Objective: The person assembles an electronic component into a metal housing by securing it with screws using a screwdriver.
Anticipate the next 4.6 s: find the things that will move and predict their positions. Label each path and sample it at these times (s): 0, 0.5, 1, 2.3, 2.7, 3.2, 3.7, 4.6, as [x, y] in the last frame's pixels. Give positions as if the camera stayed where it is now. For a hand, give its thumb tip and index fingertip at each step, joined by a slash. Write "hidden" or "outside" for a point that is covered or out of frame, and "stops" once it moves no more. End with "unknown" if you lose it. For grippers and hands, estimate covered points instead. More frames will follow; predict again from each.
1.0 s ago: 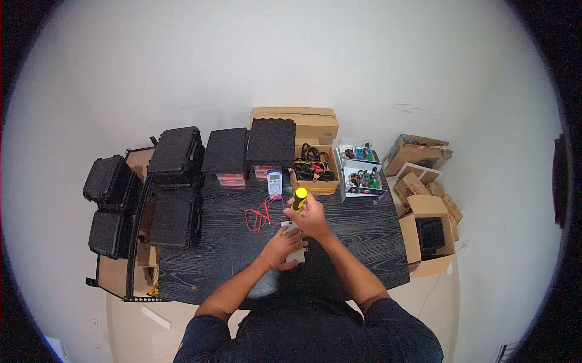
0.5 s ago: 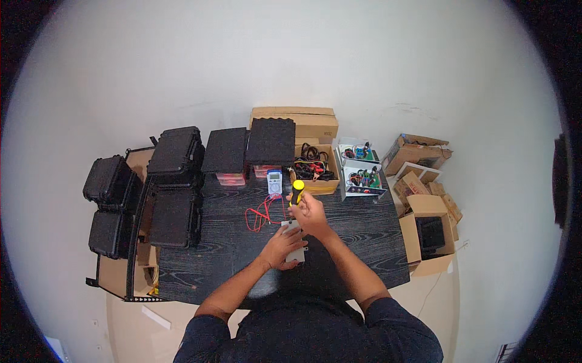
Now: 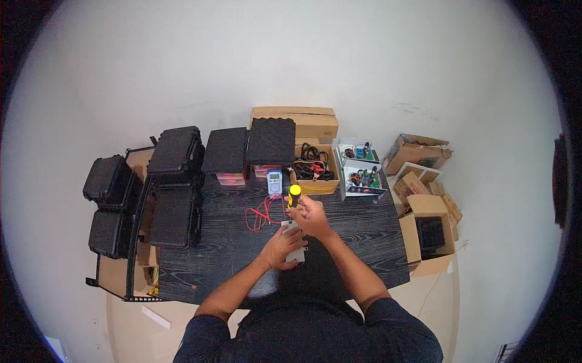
yellow and black screwdriver: [294, 199] [292, 196] [296, 199] [335, 224] [334, 219] [336, 226] stops
silver metal housing: [294, 244] [295, 244] [295, 244] [293, 243] [294, 243] [284, 245] [264, 251] [262, 227]
left hand: [294, 262]/[306, 241] [294, 262]/[306, 242] [294, 262]/[306, 242] [294, 263]/[306, 243] [296, 260]/[306, 245] [282, 248]/[284, 236] [245, 242]/[239, 229] [251, 221]/[235, 205]
right hand: [288, 212]/[291, 199] [290, 209]/[291, 196] [289, 211]/[289, 200] [332, 229]/[337, 224] [328, 224]/[331, 221] [298, 258]/[301, 249] [282, 263]/[289, 248] [278, 243]/[286, 223]

